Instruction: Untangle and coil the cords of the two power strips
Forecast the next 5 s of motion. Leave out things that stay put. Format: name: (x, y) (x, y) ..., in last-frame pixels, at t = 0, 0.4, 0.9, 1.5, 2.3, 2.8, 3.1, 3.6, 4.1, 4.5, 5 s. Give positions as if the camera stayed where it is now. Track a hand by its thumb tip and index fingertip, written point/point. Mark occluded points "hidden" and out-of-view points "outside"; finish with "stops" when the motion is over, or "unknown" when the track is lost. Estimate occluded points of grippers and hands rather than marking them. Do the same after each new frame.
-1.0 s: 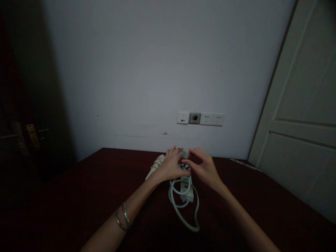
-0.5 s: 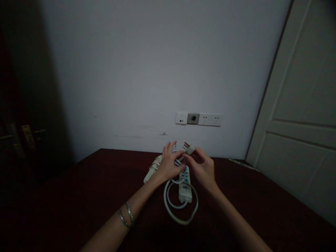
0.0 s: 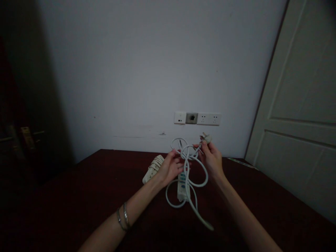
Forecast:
left hand: (178, 151)/(181, 153) (168, 150)/(172, 153) (183, 156)/(188, 151) (182, 156)/(187, 153) (188, 162)/(190, 160) (185, 157)/(189, 154) (179, 152)/(186, 156) (177, 154)/(182, 155) (187, 161)/(185, 162) (187, 164)/(187, 159) (179, 153)/(181, 159)
right hand: (202, 142)/(200, 142) (208, 141)/(206, 141) (192, 148)/(188, 149) (188, 150)/(187, 151) (192, 143)/(192, 150) (191, 139)/(191, 144) (188, 136)/(188, 142) (186, 134)/(186, 140) (188, 136)/(187, 137) (192, 134)/(190, 137) (193, 122)/(193, 131)

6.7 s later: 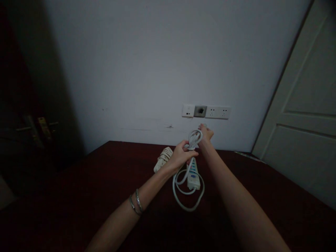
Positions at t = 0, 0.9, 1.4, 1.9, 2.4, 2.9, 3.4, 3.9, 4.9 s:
left hand: (199, 154)/(195, 147) (181, 140)/(185, 138) (185, 174)/(191, 175) (191, 165)/(190, 170) (178, 177)/(179, 175) (187, 170)/(184, 171) (190, 164)/(191, 163) (189, 164)/(193, 162) (188, 159)/(191, 152)

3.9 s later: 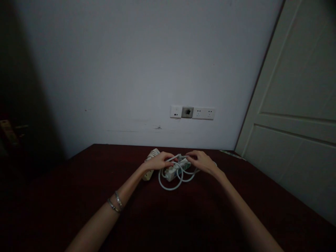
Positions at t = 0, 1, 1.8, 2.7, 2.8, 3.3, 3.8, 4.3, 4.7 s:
white power strip with blue sockets and cord: (177, 169) (176, 170) (176, 172) (176, 171) (176, 171) (178, 170) (178, 172) (180, 172) (184, 174)
left hand: (174, 166)/(179, 163) (173, 161)/(177, 154) (176, 161)/(177, 152) (174, 161)/(175, 152) (175, 161)/(175, 154) (175, 156)/(176, 155) (177, 159)/(179, 150) unknown
right hand: (187, 157)/(185, 157) (181, 167)/(180, 164) (174, 165)/(174, 165) (182, 166)/(174, 151) (182, 166)/(173, 156) (178, 159)/(176, 159) (179, 157)/(178, 161) (185, 145)/(182, 148) (193, 141)/(192, 149)

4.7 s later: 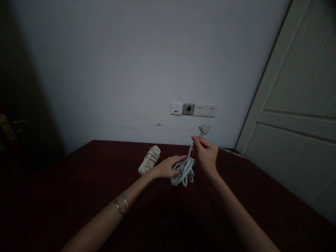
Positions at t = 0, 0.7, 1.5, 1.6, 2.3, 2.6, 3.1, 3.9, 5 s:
left hand: (181, 172)/(188, 157) (188, 177)/(189, 167) unknown
right hand: (193, 138)/(193, 146) (200, 138)/(198, 144) (179, 158)/(184, 137) (178, 158)/(185, 137) (173, 163)/(183, 136) (173, 160)/(184, 137) (181, 150)/(194, 139) unknown

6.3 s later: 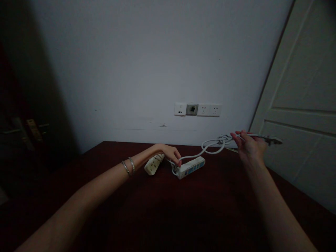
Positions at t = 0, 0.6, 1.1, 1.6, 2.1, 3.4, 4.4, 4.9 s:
white power strip with blue sockets and cord: (191, 167) (186, 169) (186, 170) (188, 174) (185, 170) (199, 182) (195, 183) (191, 188)
left hand: (176, 166)/(180, 167) (173, 165)/(174, 166) (175, 164)/(175, 165) (181, 157)/(179, 164) (180, 148)/(186, 156) (200, 168)/(202, 172) (193, 156)/(199, 161) (196, 155)/(201, 163)
right hand: (240, 130)/(249, 134) (286, 132)/(300, 130) unknown

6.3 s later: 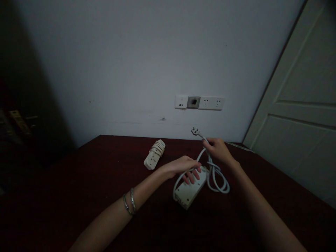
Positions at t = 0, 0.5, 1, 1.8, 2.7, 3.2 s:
white power strip with blue sockets and cord: (192, 188) (195, 184) (202, 178) (199, 171) (150, 124) (197, 170)
left hand: (202, 166)/(200, 172) (191, 201)/(193, 193) (199, 180)/(196, 197) (168, 162)/(178, 165) (148, 130)/(146, 132) (174, 164)/(183, 164)
right hand: (203, 141)/(208, 149) (208, 133)/(216, 142) (217, 121)/(216, 134) (218, 122)/(219, 135) (222, 124)/(221, 137) unknown

